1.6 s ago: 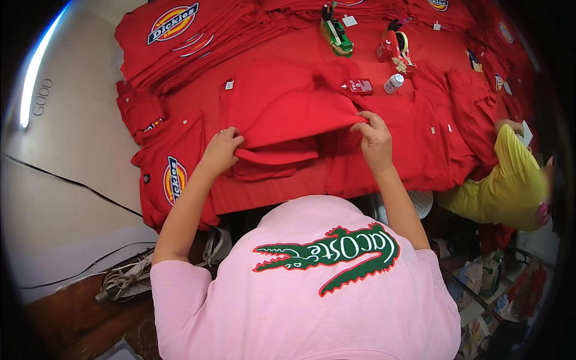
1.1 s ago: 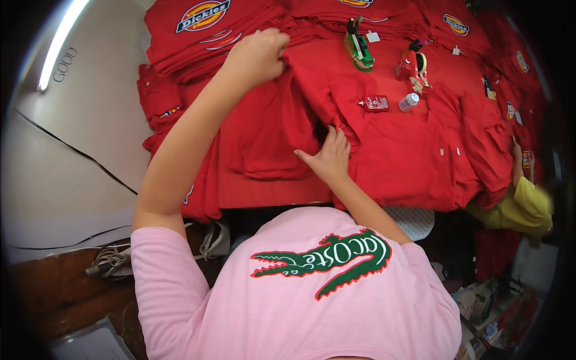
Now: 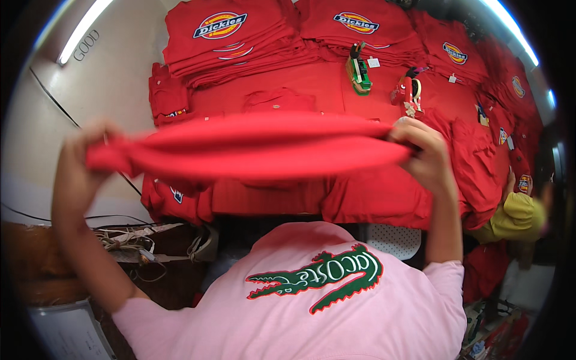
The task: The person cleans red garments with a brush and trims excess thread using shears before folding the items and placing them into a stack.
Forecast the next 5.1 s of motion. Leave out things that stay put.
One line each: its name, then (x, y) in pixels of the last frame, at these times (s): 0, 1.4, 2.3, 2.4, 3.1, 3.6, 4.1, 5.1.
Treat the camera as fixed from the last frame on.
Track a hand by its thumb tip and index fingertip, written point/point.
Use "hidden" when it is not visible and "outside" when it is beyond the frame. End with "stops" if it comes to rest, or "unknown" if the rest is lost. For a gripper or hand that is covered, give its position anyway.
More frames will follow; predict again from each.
plain red T-shirt: (256, 147) (285, 214) (430, 283) (428, 277) (399, 245) (377, 254) stops
red Dickies logo shirt bundle: (279, 103) (279, 103) (279, 103) (279, 103) (279, 103) (279, 103) (288, 143) (291, 135)
left hand: (126, 154)/(120, 147) (191, 249)/(179, 243) (371, 257)/(377, 252) (369, 262)/(374, 256) (366, 249)/(378, 233) (362, 258)/(372, 248) (263, 178)/(250, 169) (300, 196)/(299, 169)
right hand: (397, 153)/(394, 140) (419, 142)/(396, 123) (449, 303)/(454, 293) (445, 296)/(454, 284) (398, 262)/(387, 254) (365, 286)/(355, 289) (333, 216)/(333, 207) (363, 183)/(367, 181)

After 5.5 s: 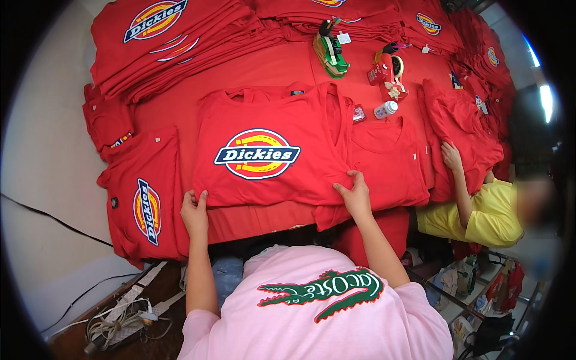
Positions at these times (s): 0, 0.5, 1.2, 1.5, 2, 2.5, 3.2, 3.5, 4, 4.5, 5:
red Dickies logo shirt bundle: (270, 148) (287, 172) (286, 172) (286, 172) (289, 174) (292, 172) (284, 172) (282, 170) (294, 192) (256, 185) (264, 242)
left hand: (204, 192)/(195, 191) (212, 214)/(209, 209) (214, 158)/(215, 152) (213, 163)/(214, 156) (228, 161)/(230, 157) (325, 150)/(327, 139) (285, 199)/(282, 173) (236, 220)/(215, 211) (219, 239)/(216, 220) (223, 233)/(233, 223) (221, 290)/(219, 242)
right hand: (339, 184)/(347, 175) (369, 192)/(370, 185) (352, 131)/(348, 119) (355, 140)/(350, 125) (354, 152)/(349, 133) (353, 158)/(342, 150) (364, 188)/(368, 182) (353, 215)/(354, 216) (400, 196)/(399, 188) (267, 262)/(260, 255) (309, 191)/(296, 197)

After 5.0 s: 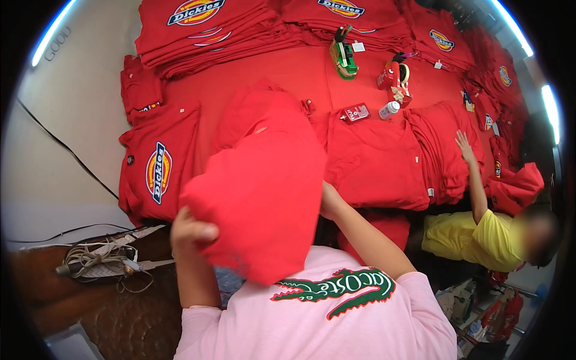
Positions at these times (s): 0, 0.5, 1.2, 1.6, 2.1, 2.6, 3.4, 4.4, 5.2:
red Dickies logo shirt bundle: (256, 202) (123, 204) (142, 124) (231, 82) (239, 79) stops
rumpled red shirt bundle: (265, 112) (265, 112) (291, 101) (415, 57) (289, 143) (289, 143) (347, 92) (284, 146) (283, 146)
left hand: (205, 228)/(216, 190) (99, 267)/(97, 242) (99, 150)/(105, 143) (192, 107)/(194, 106) (232, 148)/(234, 145) (264, 159)/(260, 152) (287, 80)/(303, 73) (323, 181)/(326, 160) (293, 103)/(283, 96)
right hand: (308, 169)/(296, 175) (286, 126)/(299, 108) (357, 89)/(355, 70) (423, 110)/(434, 94) (327, 188)/(335, 175) (344, 146)/(349, 136) (377, 187)/(371, 186) (311, 194)/(313, 199) (313, 196)/(317, 202)

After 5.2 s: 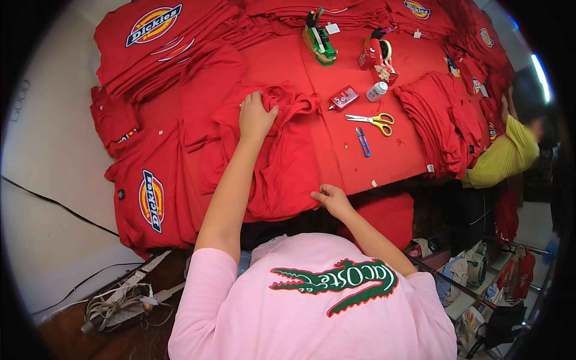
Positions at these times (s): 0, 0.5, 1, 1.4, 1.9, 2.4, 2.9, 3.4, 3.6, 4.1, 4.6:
rumpled red shirt bundle: (272, 151) (273, 154) (272, 154) (272, 154) (274, 148) (271, 152) (266, 158) (184, 208) (124, 205) (115, 265) (126, 230)
small folded red garment: (211, 171) (211, 171) (211, 171) (211, 171) (211, 171) (211, 171) (211, 171) (211, 171) (211, 171) (242, 156) (283, 167)
left hand: (273, 102)/(261, 96) (261, 113)/(269, 112) (246, 124)/(254, 123) (263, 118)/(274, 117) (317, 180)/(321, 165) (278, 152)/(265, 125) (267, 213)/(288, 216) (145, 226)/(142, 190) (92, 221)/(95, 198) (95, 306)/(87, 288) (92, 274)/(87, 251)
right hand: (311, 193)/(316, 198) (312, 192)/(314, 195) (313, 191)/(313, 190) (312, 192)/(311, 189) (311, 190)/(311, 189) (305, 191)/(305, 188) (297, 190)/(289, 178) (305, 217)/(289, 207) (309, 173)/(303, 173) (275, 118)/(276, 117) (320, 165)/(303, 158)

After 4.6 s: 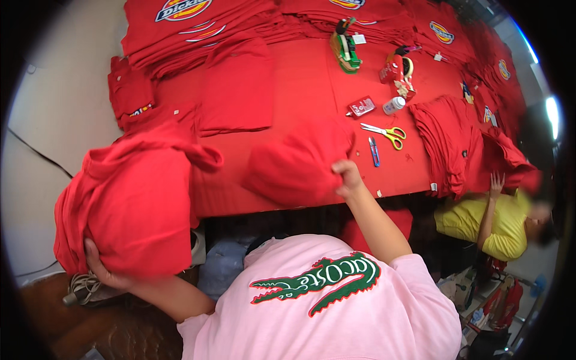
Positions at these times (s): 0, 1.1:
rumpled red shirt bundle: (131, 202) (324, 174)
small folded red garment: (297, 164) (380, 225)
left hand: (86, 244)/(84, 220) (369, 221)/(370, 209)
right hand: (332, 167)/(315, 158) (393, 240)/(389, 222)

